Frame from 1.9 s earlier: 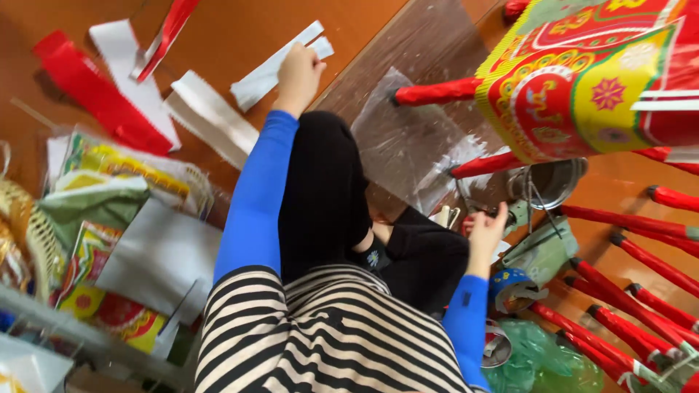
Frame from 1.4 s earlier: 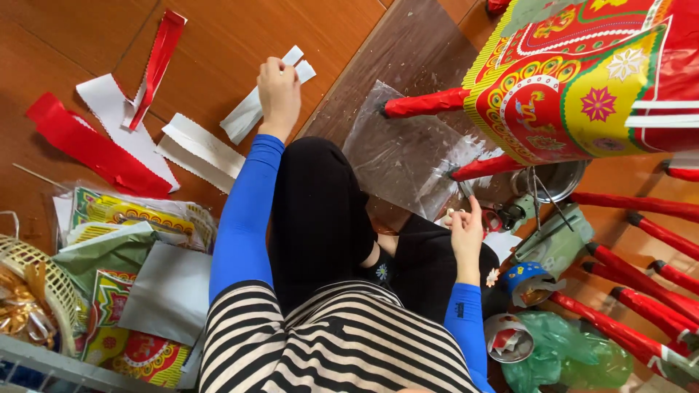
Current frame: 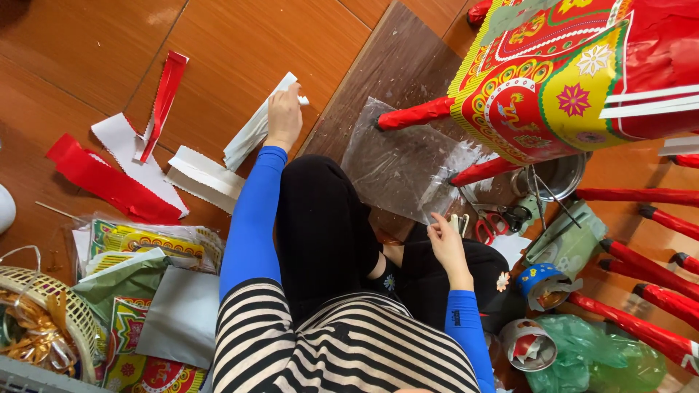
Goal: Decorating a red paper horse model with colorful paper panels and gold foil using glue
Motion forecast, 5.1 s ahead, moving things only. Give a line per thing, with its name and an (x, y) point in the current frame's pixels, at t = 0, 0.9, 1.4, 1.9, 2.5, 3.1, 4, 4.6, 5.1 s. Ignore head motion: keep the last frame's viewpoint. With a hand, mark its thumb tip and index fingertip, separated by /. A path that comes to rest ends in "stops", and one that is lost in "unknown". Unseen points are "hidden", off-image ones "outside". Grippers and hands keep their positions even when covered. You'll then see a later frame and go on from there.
white fringed paper strip: (257, 122) (277, 93) (463, 218) (488, 263) (499, 238) (474, 222) (433, 187) (450, 194) (526, 232)
white fringed paper strip: hidden hidden hidden hidden hidden hidden (547, 159) (569, 184) (652, 287)
left hand: (296, 102)/(301, 84) (275, 72)/(275, 66) (460, 218)/(474, 214) (485, 263)/(495, 241) (488, 224)/(487, 217) (479, 227)/(472, 215) (435, 195)/(439, 191) (458, 208)/(459, 193) (524, 244)/(533, 220)
right hand: (427, 229)/(430, 213) (413, 234)/(414, 215) (460, 242)/(474, 223) (489, 258)/(536, 252) (524, 263)/(532, 253) (481, 233)/(490, 230) (554, 155)/(549, 152) (573, 181)/(577, 170) (584, 263)/(584, 260)

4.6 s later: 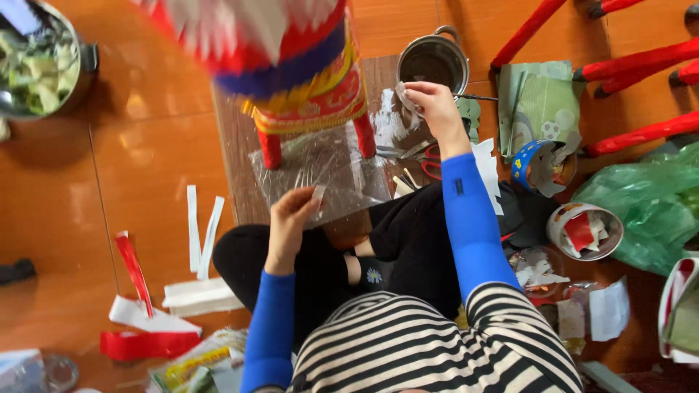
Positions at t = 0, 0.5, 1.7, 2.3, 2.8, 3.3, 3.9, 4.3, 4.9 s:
white fringed paper strip: (315, 194) (342, 187) (277, 192) (214, 96) (239, 127) (249, 154) (238, 133) (248, 113) (249, 124)
white fringed paper strip: (408, 98) (420, 130) (372, 152) (344, 55) (333, 70) (334, 61) (329, 55) (325, 50) (330, 89)
left hand: (319, 202)/(315, 190) (338, 200)/(337, 175) (273, 179)/(261, 149) (221, 98)/(179, 45) (237, 101)/(190, 56) (240, 113)/(195, 55) (188, 108)/(174, 67) (213, 101)/(176, 45) (219, 119)/(192, 95)
right hand: (406, 95)/(403, 84) (360, 184)/(349, 186) (370, 185)/(349, 169) (352, 64)/(342, 9) (349, 70)/(336, 23) (333, 37)/(340, 23) (346, 35)/(343, 12) (333, 45)/(318, 15) (348, 101)/(337, 86)

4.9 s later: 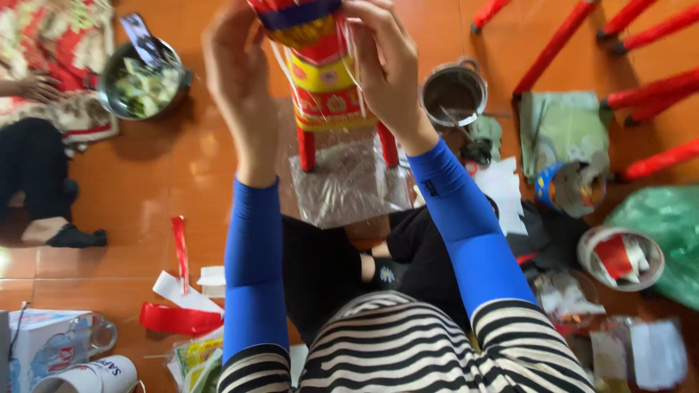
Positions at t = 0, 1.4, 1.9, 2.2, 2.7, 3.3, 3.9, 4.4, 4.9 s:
white fringed paper strip: (356, 71) (302, 104) stops
left hand: (263, 47)/(246, 15) (303, 210)/(304, 206) (301, 215)/(303, 210) (299, 215)/(300, 212) stops
right hand: (351, 28)/(340, 8) (537, 259)/(536, 261) (521, 219)/(522, 215) (516, 191)/(515, 183) (521, 184)/(524, 175) (537, 281)/(536, 278) (532, 314)/(535, 313) (538, 318)/(539, 317) (542, 323)/(548, 315)

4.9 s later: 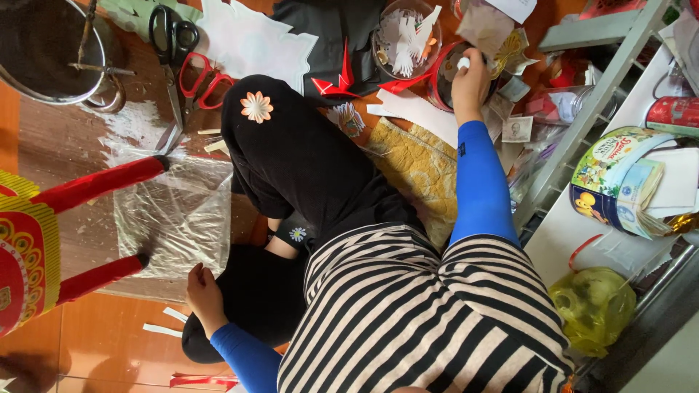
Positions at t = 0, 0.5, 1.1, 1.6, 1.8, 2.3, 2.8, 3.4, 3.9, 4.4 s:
small white paper cutout: (463, 64) (463, 80) (272, 111) (184, 192) (186, 200) (185, 190) (56, 9) (53, 17) (33, 134) (75, 269)
small white paper cutout: hidden hidden hidden hidden hidden hidden (209, 209) (204, 208) (140, 207) (102, 231)
left hand: (206, 270)/(202, 264) (210, 265)/(205, 258) (225, 203)/(213, 186) (187, 204)/(177, 198) (188, 214)/(166, 203) (193, 201)/(187, 194) (209, 209)/(205, 203) (204, 213)/(199, 206) (144, 218)/(134, 208) (107, 241)/(94, 223)
right hand: (465, 68)/(464, 55) (462, 84)/(463, 77) (274, 118)/(277, 97) (193, 188)/(181, 185) (198, 203)/(149, 180) (195, 188)/(180, 189) outside/(40, 2) (53, 13)/(46, 18) (41, 133)/(17, 125) (92, 267)/(73, 283)

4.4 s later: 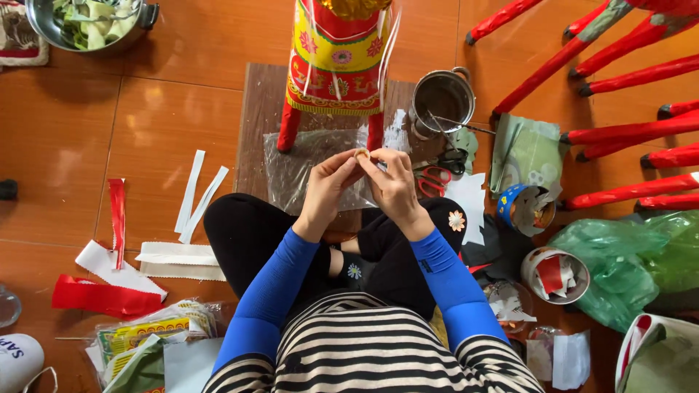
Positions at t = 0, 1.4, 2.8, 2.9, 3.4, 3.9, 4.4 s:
decorated red paper horse: (339, 55) (339, 55) (339, 55) (339, 55) (339, 55) (339, 55) (327, 78)
small white paper cutout: (365, 155) outside outside outside outside hidden hidden
small white paper cutout: (357, 155) outside outside outside outside hidden hidden
left hand: (353, 160)/(358, 149) outside (331, 30)/outside (331, 31)/outside (309, 30)/outside (265, 141)/(268, 128) (289, 151)/(272, 128)
right hand: (363, 162)/(355, 155) outside outside outside outside (400, 127)/(401, 122) (360, 159)/(362, 134)

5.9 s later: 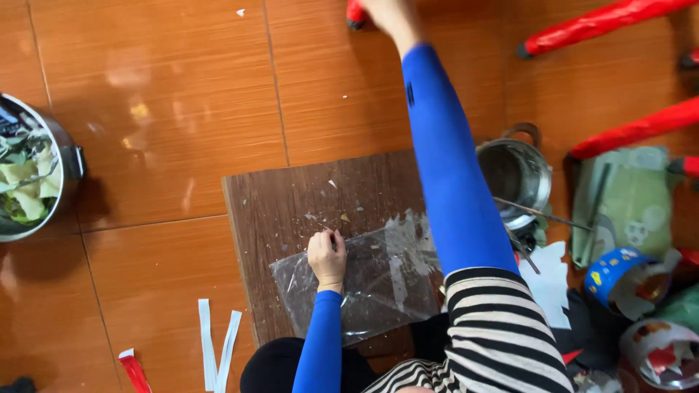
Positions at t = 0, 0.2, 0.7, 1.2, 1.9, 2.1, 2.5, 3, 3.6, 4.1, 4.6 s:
plain red paper horse: (644, 76) (644, 76) outside (669, 126) (426, 155) (396, 158) (364, 128) (315, 116) (343, 103) (357, 94) (362, 95)
wooden glue brush stick: (522, 251) (522, 251) (522, 251) (522, 251) (522, 251) (522, 251) (532, 239) (545, 222) (563, 200) outside outside
left hand: (335, 233)/(335, 236) (331, 226)/(328, 229) (324, 241)/(313, 229) (289, 292)/(281, 280) (313, 255)/(292, 241) (324, 254)/(294, 235) (326, 258)/(304, 241) (326, 258)/(306, 244) (330, 259)/(309, 242) (328, 250)/(311, 240) (324, 249)/(307, 243)

